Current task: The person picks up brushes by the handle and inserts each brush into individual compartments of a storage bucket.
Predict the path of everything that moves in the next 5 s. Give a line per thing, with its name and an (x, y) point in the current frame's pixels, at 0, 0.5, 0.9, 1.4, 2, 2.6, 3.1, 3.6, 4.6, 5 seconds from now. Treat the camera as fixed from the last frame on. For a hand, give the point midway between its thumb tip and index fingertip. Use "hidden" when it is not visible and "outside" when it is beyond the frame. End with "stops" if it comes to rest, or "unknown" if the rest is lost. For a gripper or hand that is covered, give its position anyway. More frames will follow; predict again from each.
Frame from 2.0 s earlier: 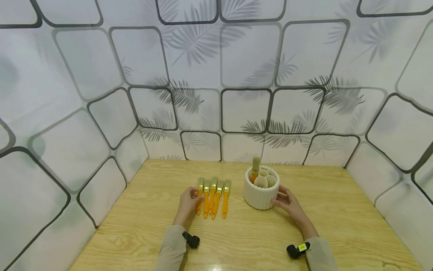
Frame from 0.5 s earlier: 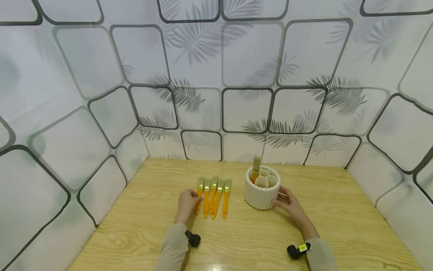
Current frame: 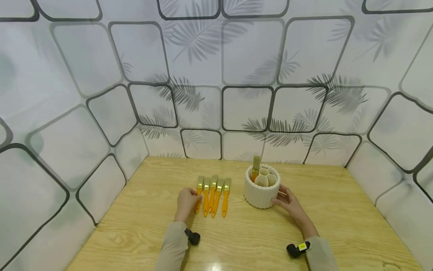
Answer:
orange-handled paintbrush: (199, 194) (198, 194) (198, 194) (197, 194) (199, 191) (199, 188) (201, 187) (202, 187) stops
left hand: (200, 195) (199, 195) (199, 195) (198, 193) (199, 191) (200, 188) (201, 188) (202, 187) stops

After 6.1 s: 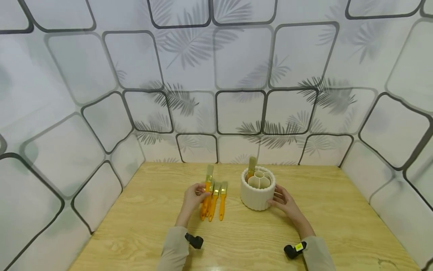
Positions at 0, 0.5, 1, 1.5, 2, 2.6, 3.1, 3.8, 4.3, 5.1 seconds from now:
orange-handled paintbrush: (208, 189) (213, 186) (217, 185) (221, 184) (223, 184) (225, 183) (226, 182) (229, 180) (231, 179) (237, 175)
left hand: (208, 189) (213, 188) (217, 187) (221, 187) (223, 187) (226, 185) (226, 185) (230, 183) (232, 181) (237, 178)

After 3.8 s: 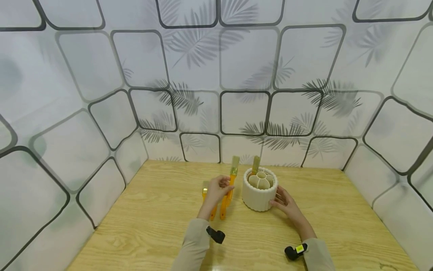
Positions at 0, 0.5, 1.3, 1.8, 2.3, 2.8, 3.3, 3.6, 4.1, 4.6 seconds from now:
orange-handled paintbrush: (232, 180) (234, 179) (240, 175) (241, 173) (241, 170) (242, 167) (242, 164) (242, 163) (242, 160) (243, 158)
left hand: (232, 183) (235, 181) (240, 178) (241, 176) (241, 173) (242, 170) (242, 168) (242, 167) (243, 165) (243, 161)

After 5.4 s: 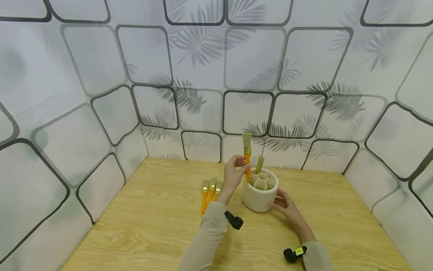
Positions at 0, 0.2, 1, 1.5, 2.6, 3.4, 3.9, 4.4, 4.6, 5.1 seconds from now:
orange-handled paintbrush: (248, 158) (248, 159) (250, 160) (251, 161) (250, 172) stops
left hand: (248, 161) (249, 161) (251, 163) (252, 166) (249, 168) (244, 171) (241, 172) (239, 175) (237, 176) (234, 177)

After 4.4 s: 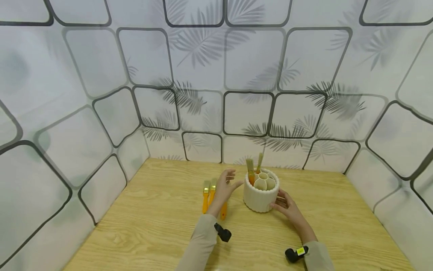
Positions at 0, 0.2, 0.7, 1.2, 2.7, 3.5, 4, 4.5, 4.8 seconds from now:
left hand: (239, 175) (238, 176) (234, 178) (232, 180) (224, 184) (220, 185) (220, 185) (217, 186) (216, 187)

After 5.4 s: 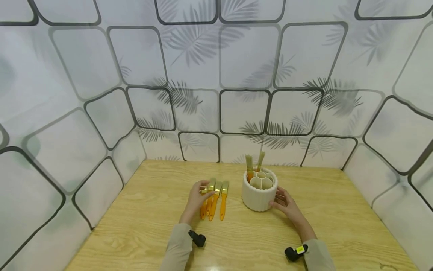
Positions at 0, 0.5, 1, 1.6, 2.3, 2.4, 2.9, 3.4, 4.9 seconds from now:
left hand: (211, 186) (210, 189) (207, 192) (205, 194) (204, 198) (204, 199) (204, 200) (203, 201) (200, 199)

